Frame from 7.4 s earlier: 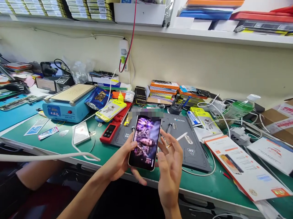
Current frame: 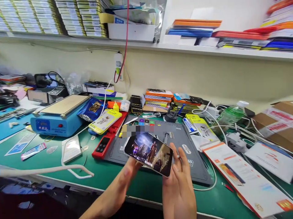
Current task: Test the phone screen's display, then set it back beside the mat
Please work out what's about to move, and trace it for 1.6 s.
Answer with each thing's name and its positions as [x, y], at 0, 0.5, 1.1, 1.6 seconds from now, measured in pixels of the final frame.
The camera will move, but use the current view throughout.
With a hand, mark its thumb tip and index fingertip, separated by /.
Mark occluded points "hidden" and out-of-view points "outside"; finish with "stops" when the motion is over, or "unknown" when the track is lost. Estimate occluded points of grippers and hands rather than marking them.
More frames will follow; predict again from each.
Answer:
smartphone with lit screen: [149, 153] [152, 135] [154, 110] [154, 114]
thin white cigarette: [191, 152] [215, 159] [223, 167] [219, 165]
left hand: [127, 160]/[148, 150] [135, 120]/[144, 120] [147, 99]/[153, 102] [149, 102]/[150, 107]
right hand: [177, 159]/[180, 147] [196, 161]/[206, 148] [210, 166]/[215, 157] [207, 166]/[211, 156]

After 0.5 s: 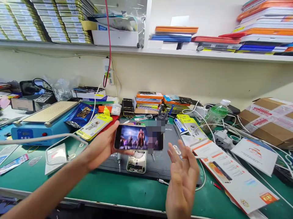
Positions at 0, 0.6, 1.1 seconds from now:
smartphone with lit screen: [139, 137] [144, 112] [145, 116]
thin white cigarette: [194, 158] [206, 164] [202, 163]
left hand: [121, 123]/[131, 123] [136, 101]/[143, 105] [139, 105]/[141, 109]
right hand: [178, 161]/[187, 147] [194, 165]/[199, 155] [191, 165]/[195, 154]

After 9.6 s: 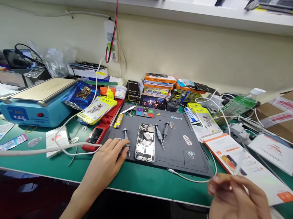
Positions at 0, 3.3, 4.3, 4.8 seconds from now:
thin white cigarette: [239, 165] [247, 173] [217, 150] [214, 148]
gray precision screwdriver: [127, 141] [117, 136] [130, 140] [122, 128]
left hand: [127, 148]/[130, 142] [115, 145]/[122, 136] [129, 149]/[129, 148] [119, 132]/[123, 128]
right hand: [229, 182]/[233, 181] outside/[252, 159] [221, 160]/[207, 153] [221, 160]/[206, 153]

